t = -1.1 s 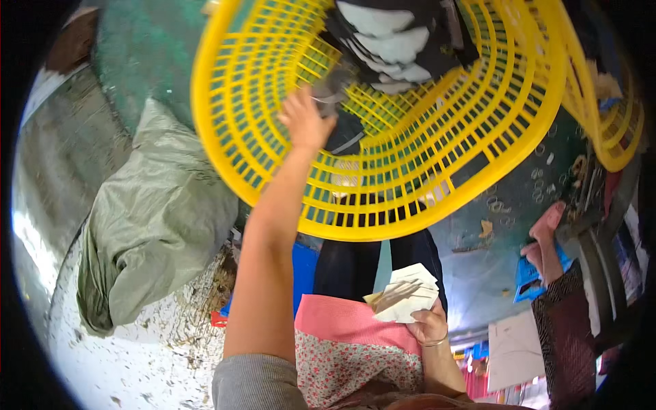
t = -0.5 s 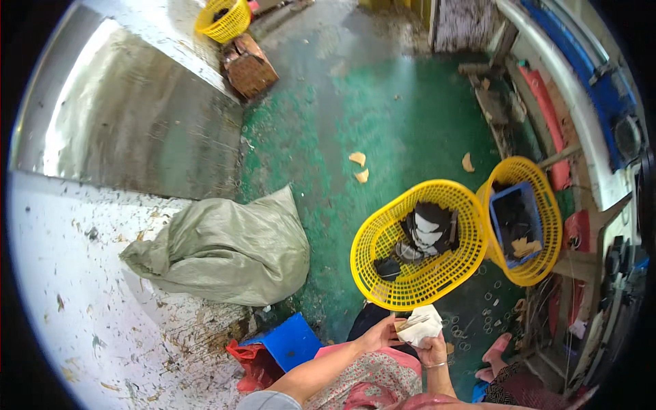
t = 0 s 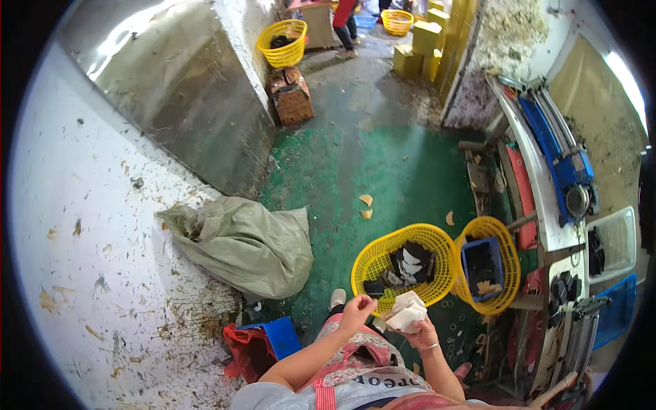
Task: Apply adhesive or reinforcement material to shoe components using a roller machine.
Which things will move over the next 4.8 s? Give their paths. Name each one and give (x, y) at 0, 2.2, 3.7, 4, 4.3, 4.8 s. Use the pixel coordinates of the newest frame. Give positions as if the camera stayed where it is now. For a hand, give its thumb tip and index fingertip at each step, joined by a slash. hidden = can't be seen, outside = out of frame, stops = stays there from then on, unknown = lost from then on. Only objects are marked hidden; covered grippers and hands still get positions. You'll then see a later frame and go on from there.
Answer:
stack of tan and white shoe pieces: (404, 313) (400, 15) outside outside outside outside
left hand: (376, 301)/(373, 304) outside outside outside outside outside
right hand: (416, 325)/(411, 303) (401, 13)/(401, 16) outside outside outside outside

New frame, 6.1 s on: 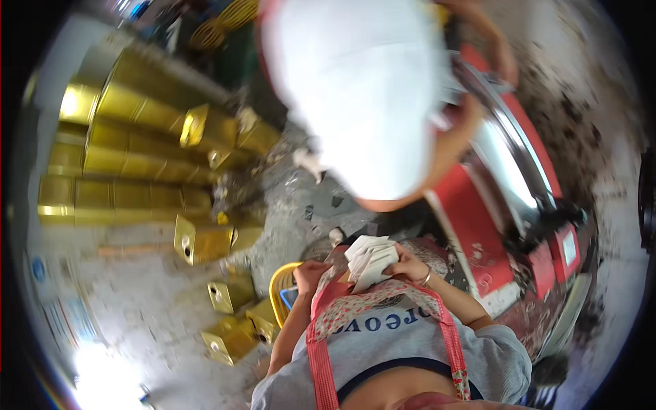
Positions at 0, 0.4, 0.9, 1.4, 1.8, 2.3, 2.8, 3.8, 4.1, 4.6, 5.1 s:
stack of tan and white shoe pieces: (370, 260) (270, 226) (231, 140) (209, 83) (216, 52) (236, 13) outside outside outside outside outside
left hand: (327, 266)/(323, 266) (268, 269)/(266, 272) (226, 195)/(228, 204) (209, 124)/(211, 126) (212, 89)/(213, 91) (228, 60)/(229, 63) (234, 37)/(235, 40) (232, 30)/(234, 31) (202, 31)/(205, 32) (227, 3)/(226, 5) outside
right hand: (384, 272)/(373, 245) (277, 231)/(274, 214) (234, 141)/(238, 133) (210, 82)/(218, 79) (217, 51)/(224, 52) (237, 12)/(243, 13) outside outside outside outside outside

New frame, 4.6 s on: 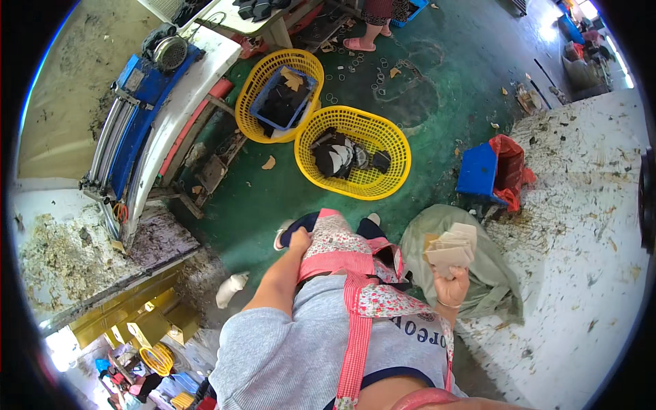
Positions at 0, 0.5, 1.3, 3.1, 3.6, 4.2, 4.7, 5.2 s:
stack of tan and white shoe pieces: (451, 249) (511, 160) (467, 24) (347, 54) (362, 61) (368, 86) (371, 94) (364, 93)
blue plastic basket with black and tan pieces: (281, 98) (281, 98) (281, 98) (281, 98) (290, 105) (325, 108) (327, 112) (320, 114)
yellow oval plastic basket: (280, 96) (280, 96) (280, 96) (275, 89) (291, 106) stops
left hand: (310, 228)/(302, 230) (358, 221)/(351, 221) (447, 59)/(437, 55) (352, 50)/(348, 63) (364, 56)/(360, 66) (367, 81)/(367, 96) (370, 91)/(370, 102) (364, 89)/(365, 101)
right hand: (452, 269)/(460, 243) (522, 179)/(517, 155) (481, 30)/(468, 20) (316, 69)/(315, 68) (312, 79)/(311, 79) (349, 76)/(349, 75) (353, 78)/(354, 75) (293, 108)/(286, 112)

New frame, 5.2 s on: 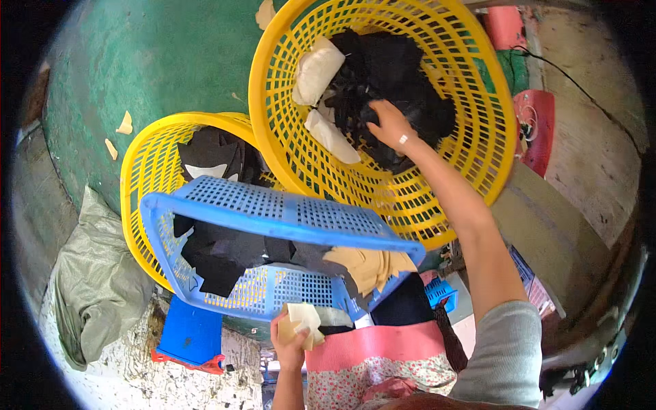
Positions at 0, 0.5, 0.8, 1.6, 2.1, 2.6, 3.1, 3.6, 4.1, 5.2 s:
stack of tan and white shoe pieces: (301, 324) (312, 327) (314, 327) (313, 327) (314, 329) (323, 330) (359, 329) outside outside (563, 401)
blue plastic basket with black and tan pieces: (277, 254) (279, 251) (282, 250) (288, 256) (285, 258) (288, 265) (407, 127) (461, 192) (461, 192) hidden
bundle of white fabric pieces: (317, 71) (328, 104) (335, 102) (327, 81) (327, 81) (327, 81) (327, 81) (327, 81) hidden hidden
tan notched shoe piece: hidden hidden hidden hidden hidden hidden hidden hidden outside (595, 350)
left hand: (306, 331)/(286, 314) (319, 334)/(295, 319) (322, 332)/(298, 317) (321, 333)/(297, 317) (321, 335)/(297, 320) (330, 336)/(310, 319) (363, 343)/(348, 308) outside/(411, 398) outside (569, 397)/(573, 387)
right hand: (373, 124)/(373, 104) (347, 109)/(333, 107) (355, 124)/(353, 108) (361, 155)/(355, 142) (390, 138)/(390, 125) (423, 239)/(406, 226) (447, 192)/(448, 186) (463, 330)/(443, 323) outside (580, 361)/(578, 358)

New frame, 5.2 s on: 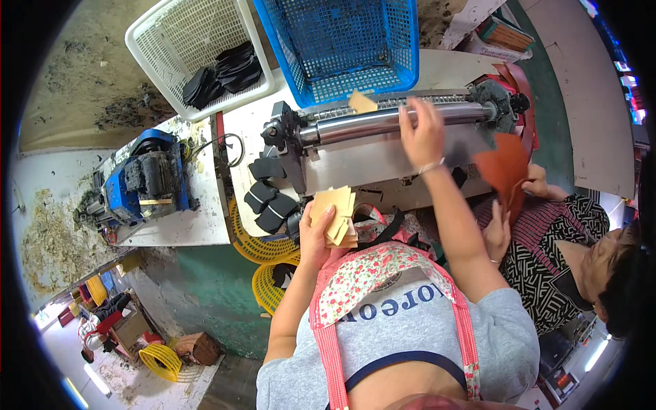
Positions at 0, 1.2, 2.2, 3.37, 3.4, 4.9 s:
stack of tan and white shoe pieces: (334, 215) (342, 202) (339, 187) (338, 201) (339, 202) (344, 209)
tan notched shoe piece: (362, 102) hidden hidden (340, 96) stops
tan notched shoe piece: hidden (362, 151) hidden (368, 89) stops
tan notched shoe piece: hidden hidden (349, 172) (349, 83) stops
left hand: (332, 207)/(329, 198) (339, 196)/(337, 186) (333, 200)/(331, 193) (336, 189)/(338, 185) (340, 191)/(341, 187) (345, 187)/(347, 192)
right hand: (400, 113)/(406, 109) (370, 145)/(369, 153) (359, 174)/(361, 174) (361, 151)/(359, 155) (357, 160)/(357, 162) (372, 152)/(374, 161)

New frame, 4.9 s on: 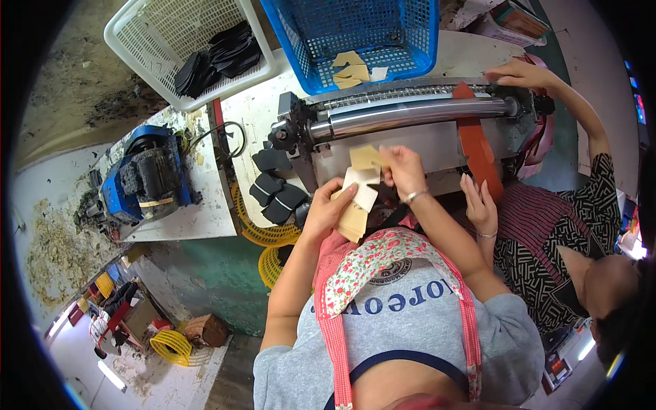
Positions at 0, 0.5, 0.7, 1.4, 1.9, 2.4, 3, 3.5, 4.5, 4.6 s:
stack of tan and white shoe pieces: (354, 210) (338, 224) (334, 222) (336, 217) (365, 225) (346, 216) (353, 211) (358, 206) stops
tan notched shoe piece: (367, 158) (368, 174) (368, 164) (348, 61) stops
white notched shoe piece: (362, 186) (340, 197) (334, 189) (346, 186) (375, 185) (391, 172) (428, 211) (395, 184) (394, 177) (398, 196)
tan notched shoe piece: hidden hidden hidden hidden hidden hidden hidden (370, 159) (372, 134) (366, 101)
left hand: (354, 188)/(356, 191) (333, 205)/(333, 198) (328, 204)/(328, 197) (336, 198)/(336, 195) (373, 203)/(369, 195) (346, 207)/(344, 188) (359, 209)/(349, 182) (361, 198)/(356, 181) (364, 182)/(362, 178) (363, 183)/(361, 179)
right hand: (381, 147)/(383, 155) (382, 181)/(381, 189) (381, 172)/(379, 180) (495, 179)/(491, 179) (377, 216)/(385, 190) (402, 170)/(400, 170) (422, 177)/(417, 191) (388, 145)/(387, 157) (384, 138)/(385, 138) (379, 154)/(381, 149)

